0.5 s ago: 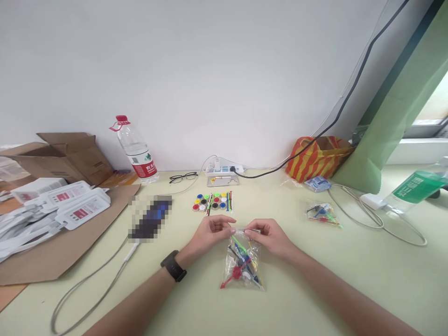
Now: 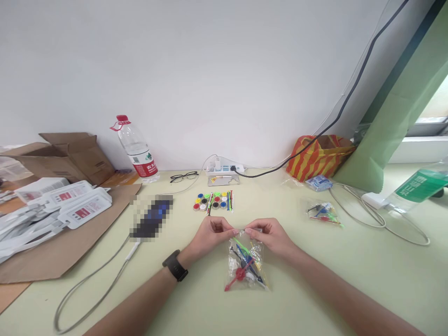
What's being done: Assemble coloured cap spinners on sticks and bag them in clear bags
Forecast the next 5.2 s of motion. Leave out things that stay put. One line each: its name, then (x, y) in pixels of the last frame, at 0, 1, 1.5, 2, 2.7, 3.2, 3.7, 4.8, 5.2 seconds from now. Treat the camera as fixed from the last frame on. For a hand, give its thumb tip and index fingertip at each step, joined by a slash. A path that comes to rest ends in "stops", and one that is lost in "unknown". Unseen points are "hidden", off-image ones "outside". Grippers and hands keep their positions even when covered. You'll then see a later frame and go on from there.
clear bag of coloured spinners: (245, 262) (244, 257) (245, 257) (245, 253) (248, 264) (242, 268) (262, 214) (318, 193) (318, 193)
left hand: (239, 235)/(234, 237) (239, 233)/(233, 234) (239, 229)/(238, 236) (237, 227)/(236, 228) (244, 238)/(244, 235) (240, 239)/(233, 245) (232, 221)/(233, 230) (234, 229)/(233, 207) (246, 205)/(236, 191)
right hand: (245, 231)/(243, 234) (246, 229)/(244, 235) (246, 231)/(242, 230) (250, 228)/(243, 224) (244, 236)/(245, 243) (247, 240)/(250, 247) (276, 203)/(275, 207) (261, 221)/(256, 207) (261, 220)/(257, 207)

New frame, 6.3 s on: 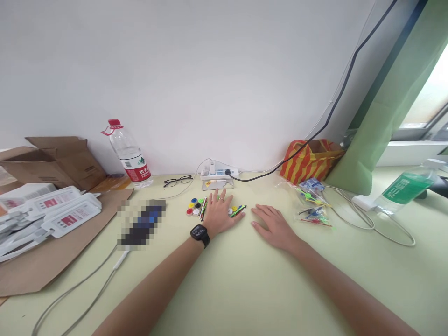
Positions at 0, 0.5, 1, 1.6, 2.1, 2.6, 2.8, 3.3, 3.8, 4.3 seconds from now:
blue cap: (230, 211) (231, 222) (231, 237) (228, 235) hidden hidden hidden hidden hidden hidden
black cap: (208, 208) (208, 208) (208, 208) hidden hidden hidden hidden hidden (226, 228) (228, 222)
green cap: hidden hidden hidden hidden (238, 231) (237, 230) (236, 228) (236, 228) (241, 222) (249, 214)
yellow cap: (234, 208) (237, 218) (240, 230) (238, 226) (244, 230) (245, 232) (245, 229) (248, 223) stops
green stick: (237, 211) (242, 222) (242, 238) (238, 235) (238, 240) (238, 245) (238, 245) (247, 229) (251, 221) (257, 212)
red stick: hidden hidden (251, 230) (245, 229) (247, 233) (250, 239) stops
black stick: (239, 211) (242, 225) (243, 228) (244, 231) (255, 239) stops
left hand: (244, 214)/(235, 198) (246, 225)/(248, 213) (248, 241)/(245, 215) (243, 237)/(241, 220) (244, 239)/(248, 228) (239, 224)/(241, 232) (234, 218)/(239, 221) (228, 231)/(237, 224) (243, 239)/(239, 225) (229, 224)/(234, 218)
right hand: (255, 224)/(251, 211) (255, 224)/(252, 211) (258, 222)/(251, 211) (258, 223)/(251, 211) (248, 240)/(241, 225) (251, 234)/(246, 236) (252, 231)/(247, 231) (258, 225)/(260, 229) (261, 217)/(263, 221) (269, 209)/(271, 215)

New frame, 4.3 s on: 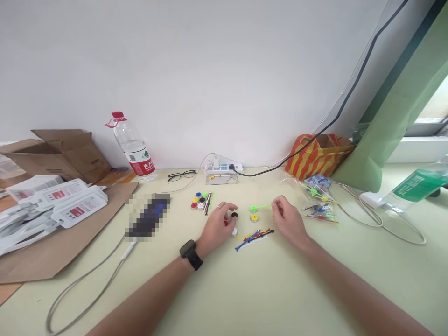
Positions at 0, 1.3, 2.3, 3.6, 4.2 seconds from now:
white cap: (234, 231) (245, 222) (245, 219) hidden (245, 219)
blue stick: (246, 243) (250, 219) (263, 212) stops
yellow stick: (255, 236) (255, 236) (257, 232) (277, 211) (277, 211)
red stick: (260, 234) (260, 234) (260, 234) (259, 231) (268, 227)
left hand: (233, 218)/(239, 212) (233, 226)/(244, 221) (239, 218)/(246, 217) (246, 238)/(252, 242) (243, 228)/(250, 218)
right hand: (274, 205)/(276, 211) (259, 220)/(258, 223) (255, 225)/(256, 231) (267, 236)/(268, 238) (262, 231)/(263, 234)

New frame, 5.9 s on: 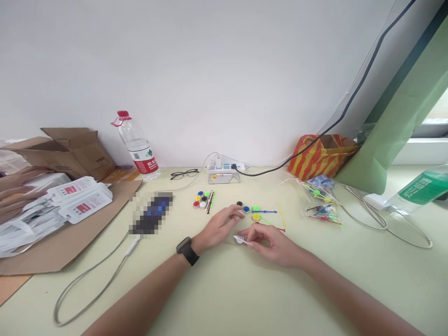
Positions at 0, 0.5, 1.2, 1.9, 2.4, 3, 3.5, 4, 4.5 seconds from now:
white cap: (240, 241) (241, 231) (246, 226) (247, 223) (245, 221) stops
white stick: (243, 240) (246, 226) (243, 227) (250, 222) (246, 224) stops
left hand: (239, 217)/(245, 210) (247, 240)/(244, 234) (253, 233)/(254, 228) (252, 225)/(252, 225) (245, 220)/(247, 217) stops
right hand: (250, 244)/(254, 248) (251, 226)/(254, 232) (253, 227)/(251, 230) (254, 223)/(253, 225) (263, 217)/(260, 197) (257, 225)/(263, 236) (255, 226)/(248, 223) (254, 228)/(247, 223) (254, 233)/(246, 225)

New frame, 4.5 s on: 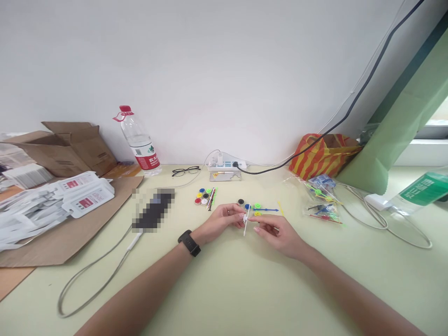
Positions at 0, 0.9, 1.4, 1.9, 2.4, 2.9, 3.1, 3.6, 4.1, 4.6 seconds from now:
white cap: (246, 218) (245, 224) (249, 229) (249, 230) (250, 227) (252, 224) (251, 225) (251, 224) (274, 200) (281, 189)
white stick: (246, 221) (244, 222) (251, 227) (254, 229) (253, 229) (257, 222) (257, 223) (258, 223) (277, 199) (283, 184)
left hand: (246, 216)/(247, 217) (249, 216)/(242, 226) (251, 221)/(245, 230) (251, 225)/(250, 231) (250, 222)/(254, 226) (254, 229)/(254, 226) (253, 229)/(253, 227) (254, 228)/(253, 227) (242, 212)/(243, 208) (247, 227)/(255, 213)
right hand: (256, 230)/(247, 223) (253, 236)/(248, 225) (250, 234)/(250, 231) (250, 234)/(250, 233) (250, 228)/(252, 226) (251, 223)/(254, 224) (251, 224)/(254, 225) (252, 224)/(254, 225) (281, 196)/(282, 198) (282, 206)/(279, 203)

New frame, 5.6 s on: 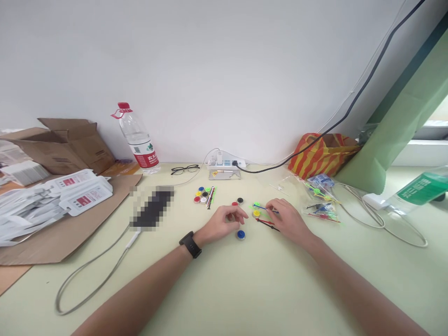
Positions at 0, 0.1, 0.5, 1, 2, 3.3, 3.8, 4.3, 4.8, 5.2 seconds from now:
blue stick: (266, 208) (267, 206) (250, 221) (243, 224) (244, 229) (243, 234) stops
left hand: (241, 227)/(249, 222) (242, 234)/(249, 224) (238, 226)/(239, 217) (244, 228)/(247, 226) (248, 235)/(250, 229) (231, 200)/(230, 204) (237, 205)/(235, 203) (239, 208)/(242, 202) (236, 207)/(237, 207) (238, 210)/(240, 205)
right hand: (270, 211)/(268, 213) (271, 208)/(268, 211) (251, 224)/(249, 222) (244, 230)/(248, 227) (246, 231)/(251, 231) (261, 213)/(253, 226) (268, 213)/(266, 215) (266, 217)/(264, 221) (271, 209)/(268, 209) (265, 214)/(258, 214)

